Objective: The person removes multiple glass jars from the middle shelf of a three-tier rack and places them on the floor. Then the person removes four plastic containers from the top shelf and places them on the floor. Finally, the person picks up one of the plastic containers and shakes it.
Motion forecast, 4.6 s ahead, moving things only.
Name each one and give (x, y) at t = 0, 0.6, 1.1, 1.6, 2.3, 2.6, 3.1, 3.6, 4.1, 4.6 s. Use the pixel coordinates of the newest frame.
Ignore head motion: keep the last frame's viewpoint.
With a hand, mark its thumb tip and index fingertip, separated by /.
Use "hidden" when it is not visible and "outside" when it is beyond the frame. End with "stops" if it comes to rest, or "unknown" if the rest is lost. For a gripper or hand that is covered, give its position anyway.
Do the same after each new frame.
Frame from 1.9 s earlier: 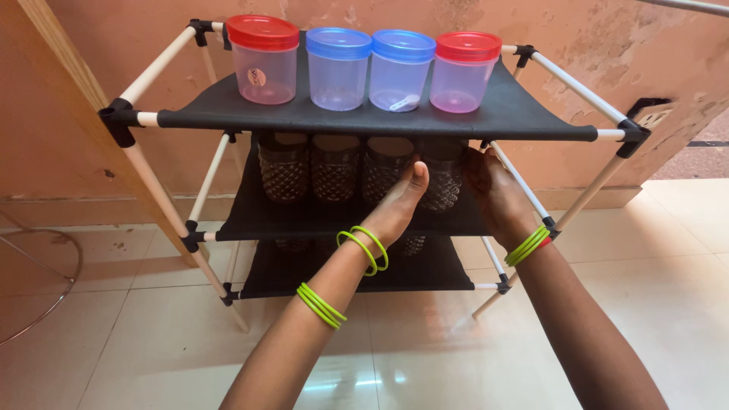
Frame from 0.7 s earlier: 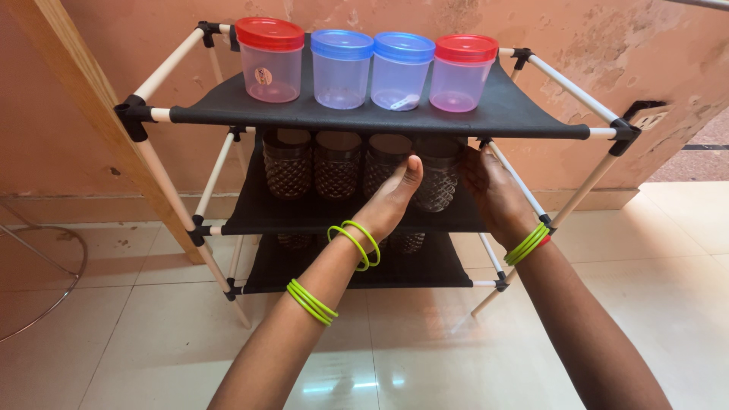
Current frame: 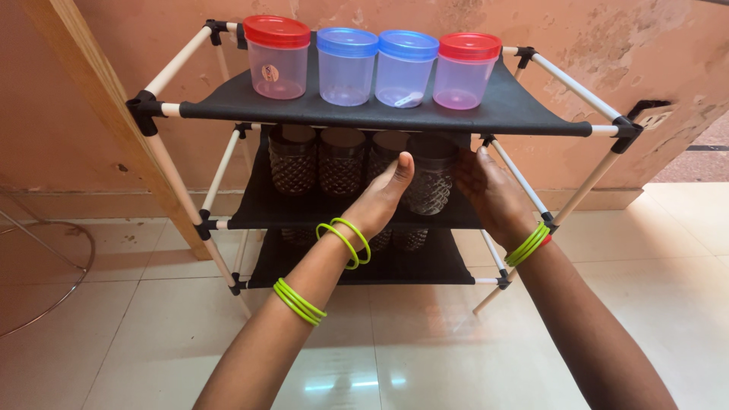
dark textured glass jar with lid: (431, 175) (403, 189) (360, 225) (293, 279) (284, 318) (279, 328) (279, 329) (274, 328) (275, 330) (271, 334)
left hand: (404, 159)/(404, 155) (373, 164)/(383, 163) (356, 182)/(362, 189) (315, 222)/(311, 239) (300, 281)/(290, 303) (290, 299)/(285, 316) (279, 322)/(278, 333) (275, 327)/(273, 334) (283, 324)/(280, 332) (295, 285)/(299, 289)
right hand: (484, 148)/(455, 149) (469, 153)/(435, 161) (438, 172)/(398, 185) (381, 217)/(349, 230) (324, 281)/(316, 292) (313, 303)/(305, 311) (304, 324)/(297, 321) (297, 324)/(288, 326) (299, 326)/(293, 325) (297, 302)/(292, 303)

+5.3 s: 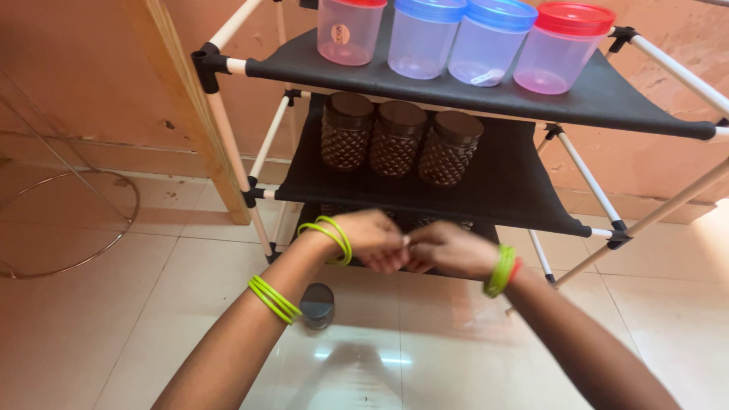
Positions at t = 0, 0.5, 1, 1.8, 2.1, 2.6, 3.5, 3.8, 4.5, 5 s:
dark textured glass jar with lid: (450, 148) (450, 148) (456, 144) (454, 147) (453, 150) (441, 162) (430, 174) (423, 186) (398, 229) (382, 273)
left hand: (406, 241)/(403, 261) (465, 118)/(457, 115) (461, 116)/(435, 120) (452, 122)/(435, 118) (443, 121)/(446, 113) (427, 121)/(429, 138) (418, 125)/(414, 134) (412, 139)/(406, 148) (382, 185)/(371, 207) (375, 243)/(362, 259)
right hand: (411, 250)/(404, 261) (519, 134)/(503, 121) (511, 124)/(485, 120) (510, 124)/(483, 119) (519, 124)/(493, 123) (520, 129)/(483, 132) (512, 135)/(472, 140) (497, 145)/(461, 152) (449, 188)/(421, 197) (410, 239)/(398, 245)

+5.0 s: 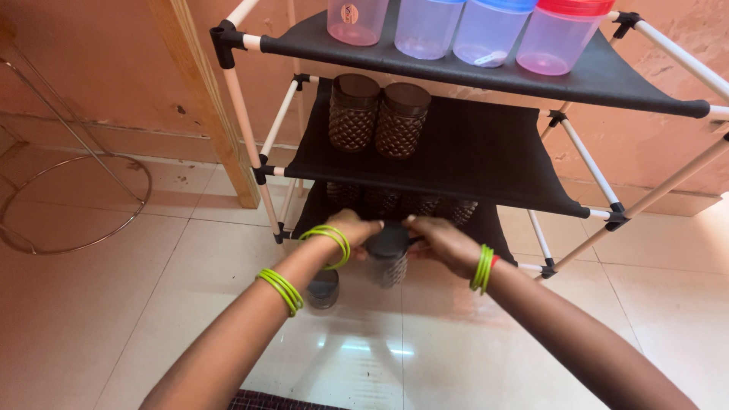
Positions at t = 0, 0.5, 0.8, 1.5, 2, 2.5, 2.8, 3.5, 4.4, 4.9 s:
dark textured glass jar with lid: (387, 253) (366, 285) (355, 286) (349, 291) stops
dark textured glass jar with lid: (401, 121) (401, 121) (401, 121) (401, 121) (401, 121) (401, 121) (401, 121) (414, 107) stops
left hand: (381, 224)/(368, 240) (373, 275)/(363, 280) (368, 277)/(358, 280) (358, 278)/(347, 281) (374, 256)/(371, 266) (404, 177)/(411, 183) (403, 110)/(398, 102) (411, 98)/(392, 88) (409, 96)/(388, 94) (406, 94)/(391, 94)
right hand: (415, 220)/(403, 227) (381, 261)/(375, 271) (370, 266)/(364, 270) (362, 271)/(360, 272) (378, 246)/(370, 257) (435, 165)/(413, 169) (463, 117)/(440, 115) (461, 105)/(441, 100) (463, 104)/(438, 101) (472, 101)/(446, 101)

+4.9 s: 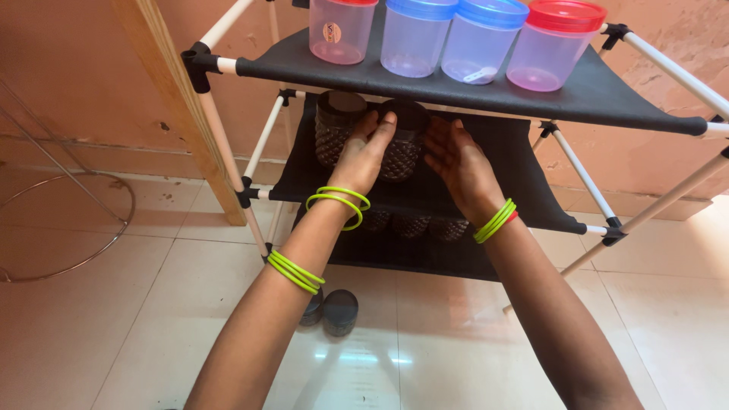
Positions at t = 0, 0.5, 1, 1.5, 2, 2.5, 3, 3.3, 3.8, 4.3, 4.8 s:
dark textured glass jar with lid: (401, 141) (405, 144) (401, 160) (369, 189) (350, 235) (335, 282) (312, 322) (291, 332) (271, 331) (278, 333) (281, 332)
left hand: (391, 117)/(376, 114) (391, 110)/(396, 110) (389, 117)/(387, 127) (369, 127)/(363, 164) (353, 155)/(348, 188) (344, 214)/(331, 239) (325, 285)/(307, 295) (300, 308)/(286, 307) (277, 323)/(260, 309) (277, 346)/(258, 318) (278, 344)/(259, 316)
right hand: (459, 121)/(433, 119) (471, 117)/(439, 119) (471, 120)/(435, 127) (447, 144)/(405, 159) (418, 179)/(383, 204) (381, 228)/(367, 253) (340, 276)/(336, 294) (315, 298)/(317, 308) (287, 318)/(286, 321) (336, 298)/(346, 272) (336, 312)/(344, 292)

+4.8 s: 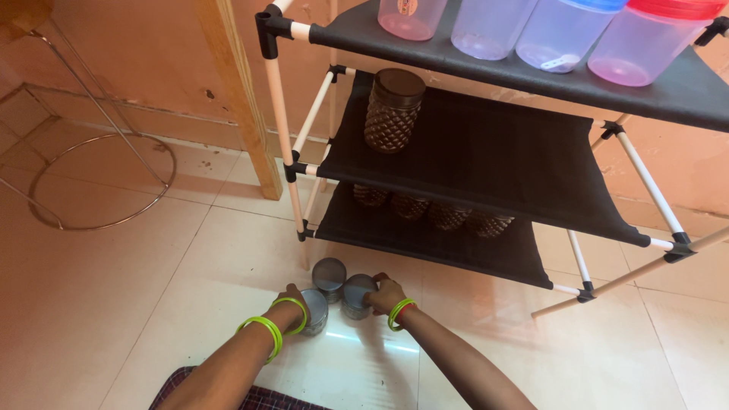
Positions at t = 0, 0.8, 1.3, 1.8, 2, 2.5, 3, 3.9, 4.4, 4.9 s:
dark textured glass jar with lid: (393, 110) (393, 110) (393, 110) (393, 110) (393, 110) (403, 112) (408, 115) (443, 143) (460, 207) (400, 271)
left hand: (304, 323)/(286, 294) (339, 293)/(333, 277) (391, 238)/(392, 234) (378, 104)/(378, 98) (372, 78)/(371, 75) (373, 79)/(370, 79) (383, 80)/(380, 80) (412, 86)/(413, 100) (458, 152)/(447, 166) (418, 229)/(397, 239)
right hand: (364, 299)/(373, 280) (369, 288)/(374, 264) (403, 270)/(389, 271) (473, 128)/(440, 123) (485, 115)/(447, 112) (459, 109)/(432, 101) (462, 108)/(433, 101) (535, 119)/(480, 118) (551, 162)/(480, 169) (450, 235)/(422, 254)

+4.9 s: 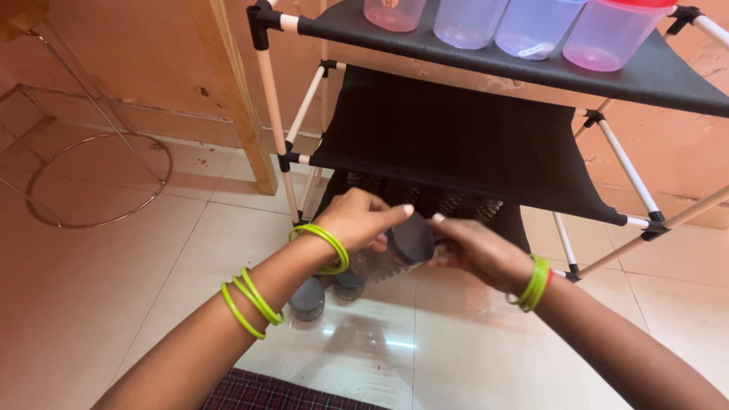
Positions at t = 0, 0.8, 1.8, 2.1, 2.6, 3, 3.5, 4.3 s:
dark textured glass jar with lid: (391, 248) (347, 315) stops
left hand: (407, 209)/(389, 222) (351, 308)/(333, 304) (376, 213)/(364, 200) (357, 178)/(345, 176) (347, 173)/(345, 163) (352, 174)/(350, 165) (355, 174)/(352, 169) (351, 168)/(346, 157)
right hand: (438, 215)/(413, 235) (360, 300)/(356, 304) (404, 237)/(395, 225) (402, 199)/(397, 184) (393, 184)/(393, 175) (391, 182)/(387, 176) (389, 182)/(385, 178) (390, 181)/(388, 173)

